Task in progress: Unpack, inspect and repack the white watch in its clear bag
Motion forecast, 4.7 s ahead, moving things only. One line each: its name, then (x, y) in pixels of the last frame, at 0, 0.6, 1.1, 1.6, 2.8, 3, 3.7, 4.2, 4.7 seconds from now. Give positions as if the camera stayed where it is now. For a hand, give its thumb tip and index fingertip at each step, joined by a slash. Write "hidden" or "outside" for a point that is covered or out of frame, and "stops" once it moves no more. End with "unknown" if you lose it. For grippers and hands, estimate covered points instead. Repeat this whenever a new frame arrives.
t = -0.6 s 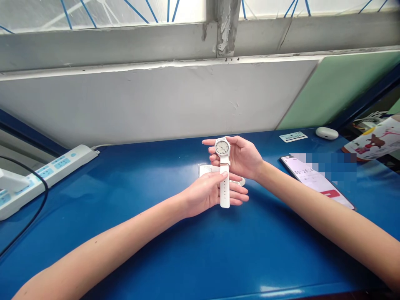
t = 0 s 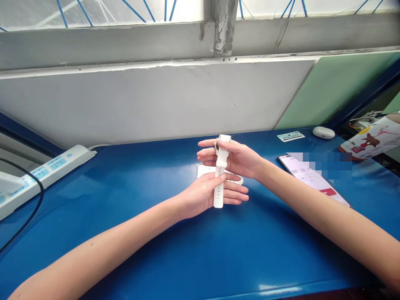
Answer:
white wristwatch: (221, 150) (232, 138) (219, 148) (222, 154) (221, 153) (221, 154) (222, 153) (217, 141) (224, 169)
clear plastic bag with white label: (208, 171) (208, 171) (208, 171) (208, 171) (208, 171) (208, 171) (208, 171) (208, 171) (222, 179)
left hand: (230, 173)/(242, 180) (242, 186)/(243, 168) (232, 169)/(235, 166) (233, 169)/(233, 181) (224, 165)/(231, 174) (225, 166)/(231, 174) (225, 162)/(233, 175) (215, 156)/(218, 158) (219, 178)/(224, 166)
right hand: (215, 142)/(202, 146) (233, 125)/(218, 126) (214, 138)/(210, 144) (218, 135)/(204, 141) (222, 129)/(205, 139) (222, 130)/(205, 138) (222, 130)/(207, 137) (222, 128)/(213, 131) (232, 166)/(229, 165)

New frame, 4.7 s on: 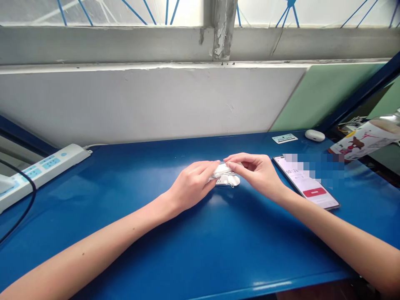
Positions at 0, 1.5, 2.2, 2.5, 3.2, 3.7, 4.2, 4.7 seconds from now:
right hand: (230, 166)/(227, 165) (234, 168)/(232, 167) (237, 176)/(229, 174) (237, 175)/(228, 174) (233, 198)/(226, 182) (235, 179)/(231, 168) (233, 181)/(225, 171) (231, 184)/(221, 175)

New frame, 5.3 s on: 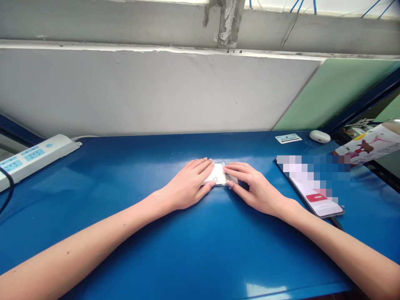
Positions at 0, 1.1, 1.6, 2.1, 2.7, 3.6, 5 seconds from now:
white wristwatch: hidden hidden hidden hidden hidden (232, 162) (228, 181)
clear plastic bag with white label: (217, 174) (217, 174) (217, 174) (217, 175) (219, 173) (230, 165) (228, 184)
left hand: (214, 183)/(217, 167) (215, 183)/(217, 167) (216, 183)/(218, 168) (214, 183)/(219, 167) (217, 185)/(218, 166) (214, 183)/(216, 162) (218, 198)/(219, 167)
right hand: (230, 185)/(221, 171) (228, 186)/(222, 170) (222, 195)/(218, 171) (217, 198)/(216, 172) (238, 173)/(223, 166) (251, 159)/(244, 158) (239, 202)/(230, 163)

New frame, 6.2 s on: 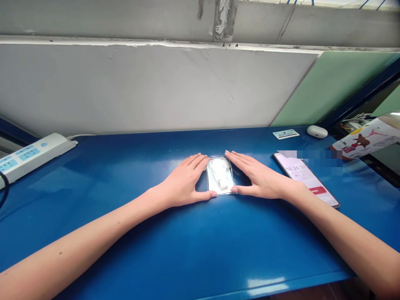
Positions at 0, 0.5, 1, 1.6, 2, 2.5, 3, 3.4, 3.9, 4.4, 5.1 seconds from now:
clear plastic bag with white label: (221, 176) (221, 176) (220, 175) (216, 169) (219, 173) (218, 174) (216, 173) stops
left hand: (216, 196)/(212, 160) (216, 196)/(214, 160) (215, 194)/(213, 160) (210, 180)/(211, 161) (209, 182)/(214, 164) (212, 187)/(210, 160) (207, 192)/(205, 161) (207, 190)/(205, 160) (206, 190)/(205, 160) (205, 185)/(206, 161) (203, 188)/(205, 151)
right hand: (231, 192)/(225, 155) (232, 192)/(225, 156) (232, 192)/(225, 157) (236, 174)/(232, 174) (234, 181)/(225, 159) (233, 187)/(227, 161) (233, 185)/(227, 157) (233, 186)/(228, 160) (235, 186)/(229, 158) (237, 179)/(225, 166) (235, 167)/(228, 159)

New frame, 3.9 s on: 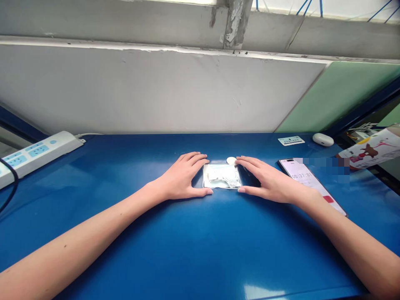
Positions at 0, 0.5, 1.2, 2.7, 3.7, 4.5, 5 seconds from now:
left hand: (212, 194)/(211, 163) (211, 189)/(212, 164) (209, 191)/(212, 154) (212, 193)/(210, 165) (218, 189)/(215, 166) (217, 190)/(218, 166) (212, 190)/(216, 168)
right hand: (241, 191)/(235, 162) (243, 184)/(231, 170) (242, 172)/(235, 163) (238, 189)/(233, 162) (231, 181)/(227, 165) (243, 176)/(226, 163) (246, 174)/(234, 174)

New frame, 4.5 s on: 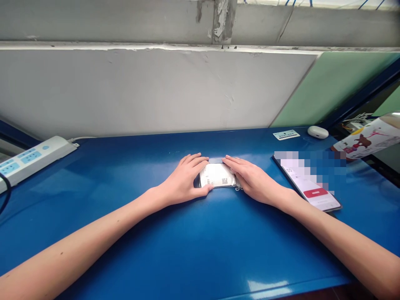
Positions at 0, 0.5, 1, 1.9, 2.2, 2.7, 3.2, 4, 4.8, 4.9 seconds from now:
right hand: (237, 173)/(221, 161) (239, 171)/(228, 172) (232, 174)/(226, 172) (231, 180)/(226, 177) (232, 178)/(226, 174) (233, 173)/(228, 170) (231, 180)/(226, 168) (231, 177)/(229, 172) (236, 177)/(234, 168) (235, 180)/(233, 165)

